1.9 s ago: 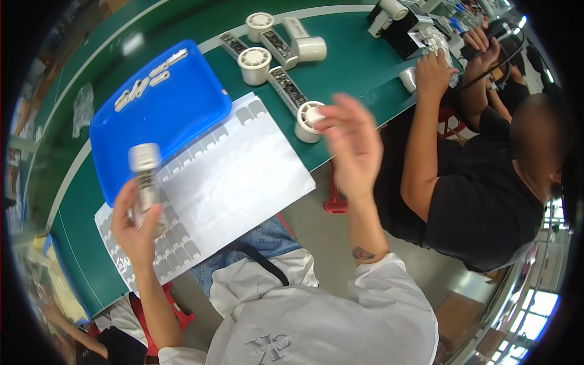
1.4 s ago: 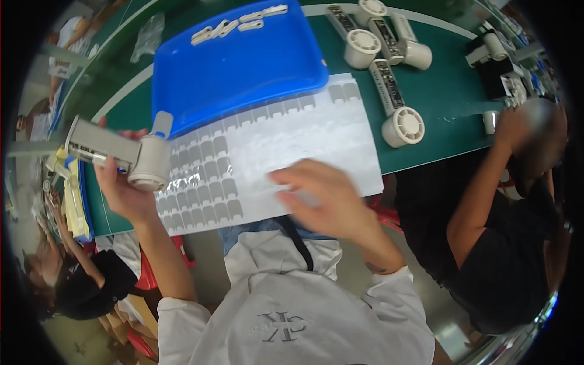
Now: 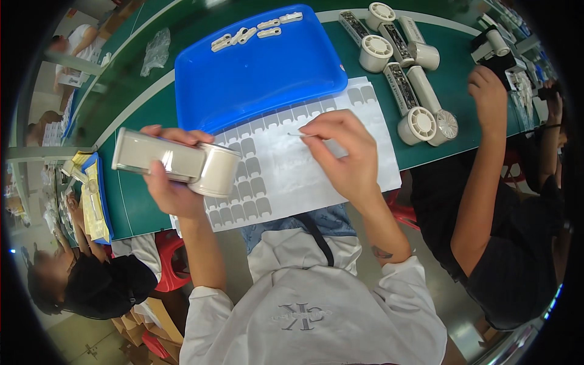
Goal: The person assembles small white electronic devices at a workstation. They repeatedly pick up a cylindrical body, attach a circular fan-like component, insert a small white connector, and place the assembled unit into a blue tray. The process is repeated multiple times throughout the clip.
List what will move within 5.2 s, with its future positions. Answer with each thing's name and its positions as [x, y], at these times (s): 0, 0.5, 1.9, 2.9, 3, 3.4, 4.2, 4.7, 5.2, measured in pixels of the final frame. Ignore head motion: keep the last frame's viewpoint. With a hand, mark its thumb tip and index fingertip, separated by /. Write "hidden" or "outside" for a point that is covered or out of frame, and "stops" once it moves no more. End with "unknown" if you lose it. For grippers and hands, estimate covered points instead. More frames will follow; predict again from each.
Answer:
white handheld fan: [177, 162] [164, 166] [183, 172] [183, 159] [184, 159] [189, 156] [179, 165] [174, 164] [179, 169]
gray sticker: [297, 135] hidden hidden hidden hidden hidden [383, 140] hidden [411, 122]
left hand: [152, 166]/[160, 124] [142, 166]/[148, 129] [182, 175]/[170, 136] [178, 158]/[167, 126] [178, 156]/[168, 126] [183, 156]/[174, 122] [177, 162]/[166, 125] [160, 154]/[166, 128] [167, 156]/[171, 136]
right hand: [309, 136]/[307, 131] [305, 169]/[303, 166] [278, 170]/[275, 170] [316, 131]/[304, 126] [317, 122]/[298, 117] [297, 123]/[286, 122] [380, 147]/[389, 142] unknown

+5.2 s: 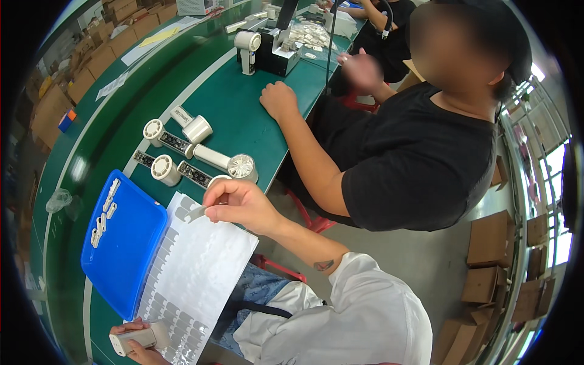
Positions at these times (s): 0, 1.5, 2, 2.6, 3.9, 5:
white handheld fan: [140, 339] [140, 334] [139, 329] [142, 340] [162, 310] [175, 304]
gray sticker: [196, 213] [207, 247] [211, 223] [203, 255] [150, 312] [159, 314]
left hand: [125, 337]/[119, 323] [137, 332]/[126, 318] [135, 321]/[131, 314] [139, 335]/[124, 320] [174, 299]/[163, 294] [187, 296]/[172, 291]
right hand: [209, 215]/[209, 209] [216, 245]/[204, 220] [225, 226]/[210, 196] [212, 251]/[196, 233] [159, 310]/[133, 282] [168, 312]/[137, 288]

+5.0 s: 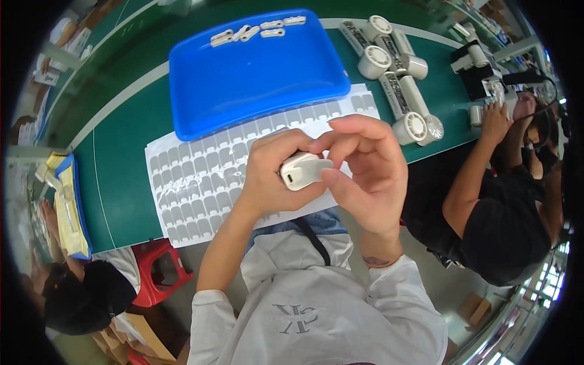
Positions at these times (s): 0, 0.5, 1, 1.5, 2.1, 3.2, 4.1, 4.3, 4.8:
white handheld fan: [299, 170] [301, 171] [303, 172] [303, 172] [302, 172] [300, 173] [85, 156] [84, 157] [87, 147]
gray sticker: [313, 170] [310, 179] [310, 179] [310, 178] [307, 177] [305, 173] [85, 152] [85, 155] [94, 104]
left hand: [324, 175]/[316, 156] [329, 177]/[317, 158] [330, 178]/[317, 158] [328, 178]/[318, 157] [328, 179]/[320, 154] [321, 178]/[314, 165] [94, 159]/[89, 144] [88, 163]/[85, 149] [94, 146]/[85, 136]
right hand: [320, 176]/[333, 121] [323, 184]/[325, 133] [323, 186]/[317, 134] [320, 186]/[317, 134] [322, 180]/[313, 134] [316, 170]/[304, 140] [380, 157]/[381, 138] [390, 160]/[392, 142] [389, 151]/[391, 135]

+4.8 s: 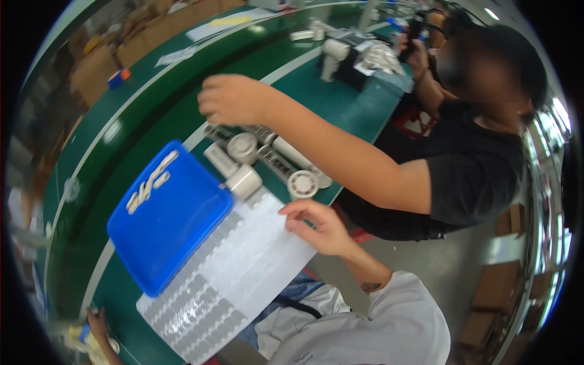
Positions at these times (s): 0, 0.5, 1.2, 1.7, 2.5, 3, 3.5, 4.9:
white handheld fan: [95, 311] [73, 236] [95, 216] [82, 252] stops
white handheld fan: [287, 172] [287, 172] [286, 169] [274, 207] [209, 295] [222, 275] [225, 265] [224, 263]
gray sticker: [82, 279] [73, 235] hidden hidden hidden hidden hidden hidden
small white button cover: [162, 180] [162, 180] [162, 180] [162, 180] [160, 209] [160, 231] [220, 255] [218, 264]
left hand: [100, 308]/[88, 302] [77, 235]/[69, 224] [106, 231]/[92, 221] [137, 286]/[123, 271] [208, 318]/[189, 301] [208, 291]/[196, 273] [229, 282]/[210, 262] [223, 272]/[218, 259]
right hand: [291, 225]/[284, 212] [296, 216]/[290, 203] [286, 181]/[284, 152] [267, 203]/[255, 151] [173, 180]/[170, 172] [169, 237]/[155, 228] [230, 251]/[221, 245] [237, 258]/[228, 254]

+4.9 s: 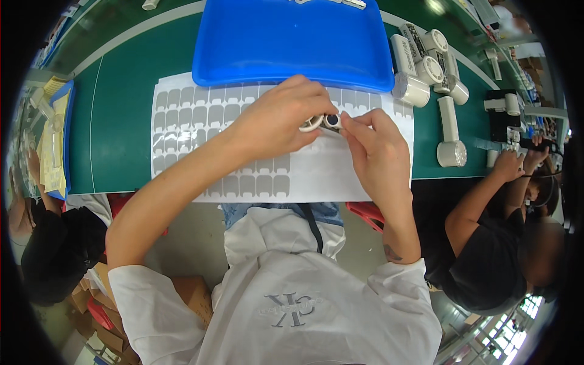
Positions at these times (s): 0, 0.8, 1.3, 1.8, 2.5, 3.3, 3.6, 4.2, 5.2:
white handheld fan: [327, 124] [332, 145] [251, 85] [170, 122] [212, 85] [374, 139] [384, 143] [392, 145] [389, 142]
gray sticker: hidden hidden hidden hidden [289, 164] [428, 163] [415, 152] [415, 153] [411, 149]
left hand: [314, 131]/[332, 114] [321, 155]/[326, 131] [262, 103]/[240, 61] [152, 96]/[163, 74] [204, 52]/[209, 30] [384, 157]/[392, 138] [394, 157]/[398, 135] [398, 157]/[401, 133] [400, 156]/[400, 131]
right hand: [347, 133]/[346, 121] [333, 164]/[337, 129] [332, 168]/[337, 142] [283, 167]/[280, 159] [284, 173]/[284, 166] [426, 165]/[455, 138] [412, 157]/[440, 132] [413, 157]/[442, 136] [407, 153]/[431, 135]

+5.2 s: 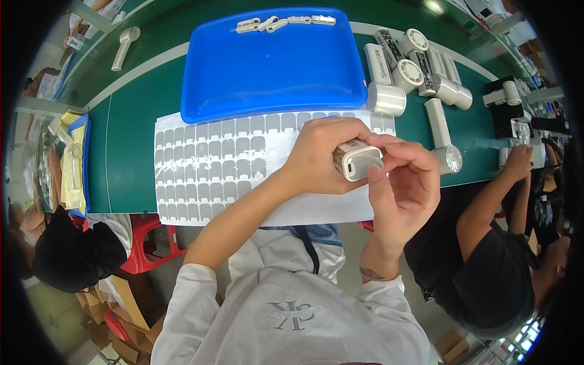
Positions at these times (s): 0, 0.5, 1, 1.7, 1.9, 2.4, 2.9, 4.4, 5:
white handheld fan: [358, 160] [353, 161] [342, 162] outside outside [181, 6] [163, 29] [153, 31] [153, 31]
white handheld fan: [382, 80] [382, 80] [382, 80] [382, 80] [382, 80] [382, 80] [382, 80] [275, 165] [254, 154]
gray sticker: [367, 165] [362, 166] [340, 165] outside outside [180, 7] hidden hidden hidden
left hand: [371, 172]/[368, 147] [365, 171]/[363, 149] [338, 168]/[348, 150] [238, 12]/outside [240, 8]/outside [174, 9]/outside [154, 44]/[164, 17] [267, 185]/[256, 134] [246, 173]/[237, 124]
right hand: [365, 170]/[388, 147] [363, 169]/[381, 146] [372, 153]/[360, 139] [406, 181]/[403, 176] [410, 176]/[407, 171] [467, 218]/[472, 211] [438, 157]/[444, 144] [362, 33]/[365, 16] [541, 211]/[550, 204]

